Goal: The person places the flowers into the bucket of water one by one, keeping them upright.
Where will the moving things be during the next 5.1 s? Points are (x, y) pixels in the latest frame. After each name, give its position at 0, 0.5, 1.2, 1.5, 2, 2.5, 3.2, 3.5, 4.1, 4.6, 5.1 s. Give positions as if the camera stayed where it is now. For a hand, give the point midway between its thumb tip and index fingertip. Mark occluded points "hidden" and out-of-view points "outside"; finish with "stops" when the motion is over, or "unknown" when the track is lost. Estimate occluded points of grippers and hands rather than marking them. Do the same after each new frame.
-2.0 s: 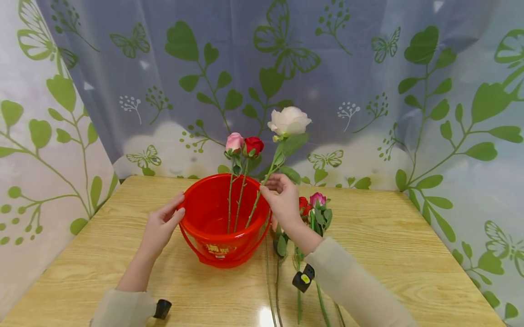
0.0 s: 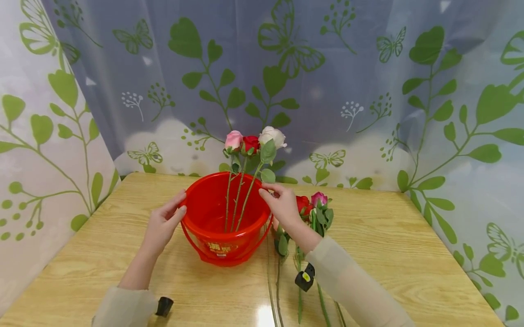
magenta rose: (319, 199) (319, 199) (319, 199) (319, 199) (319, 199) (319, 199) (319, 199) (319, 199) (326, 193) (333, 182) (342, 166)
right hand: (261, 186) (270, 197) (303, 218) (313, 225) (318, 236) (322, 243) (320, 246) (320, 247) (325, 243) (330, 236) (335, 228)

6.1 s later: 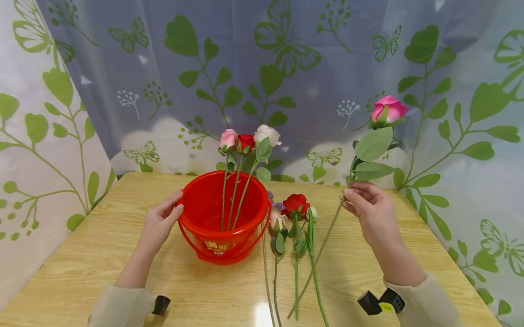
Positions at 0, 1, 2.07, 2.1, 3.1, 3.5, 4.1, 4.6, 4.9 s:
magenta rose: (389, 111) (433, 83) (343, 113) (342, 113) (319, 124) (317, 126) (321, 132) stops
right hand: (342, 187) (332, 142) (278, 170) (277, 171) (267, 174) (268, 172) (271, 175) (273, 176) (275, 180)

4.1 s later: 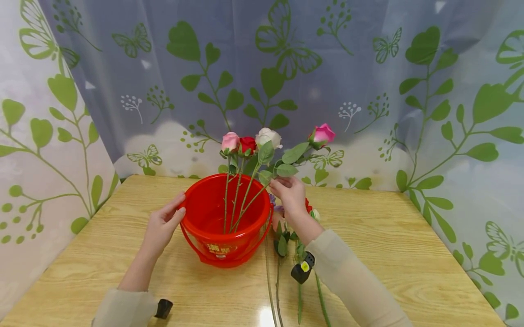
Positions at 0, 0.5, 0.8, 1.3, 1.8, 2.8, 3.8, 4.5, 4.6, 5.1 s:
right hand: (273, 177) (275, 179) (276, 182) (285, 198) (296, 218) (313, 250) (313, 262) (312, 262) (313, 262) (318, 256)

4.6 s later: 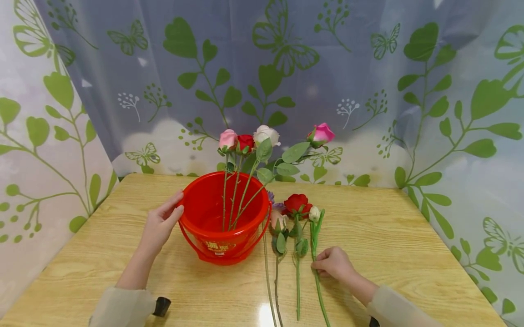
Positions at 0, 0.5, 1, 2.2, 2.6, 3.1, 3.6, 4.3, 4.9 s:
white tulip: (314, 213) (318, 211) (328, 195) (351, 124) (356, 92) (359, 64) (321, 79) (283, 111) (270, 128)
right hand: (311, 259) (317, 253) (323, 244) (325, 201) (319, 175) (308, 148) (281, 157) (262, 183) (254, 195)

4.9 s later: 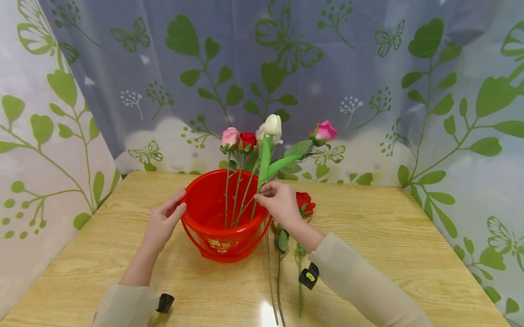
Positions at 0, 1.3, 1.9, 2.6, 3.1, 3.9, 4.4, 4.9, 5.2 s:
white tulip: (273, 126) (277, 146) stops
right hand: (257, 194) (255, 195) (262, 197) (285, 214) (297, 229) (304, 251) (301, 260) (299, 264) (297, 264)

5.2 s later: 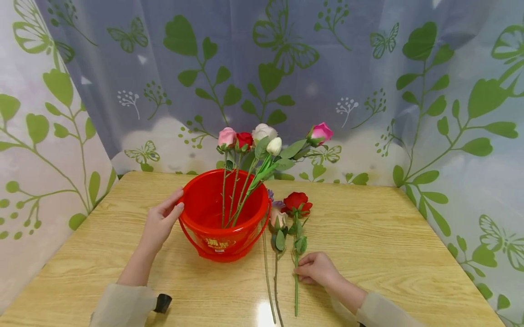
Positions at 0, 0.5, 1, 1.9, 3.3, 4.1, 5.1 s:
large open red rose: (297, 203) (298, 201) (305, 197) (351, 156) (325, 86) (287, 77) (255, 88)
right hand: (294, 263) (296, 263) (302, 258) (328, 230) (302, 191) (266, 180) (246, 183)

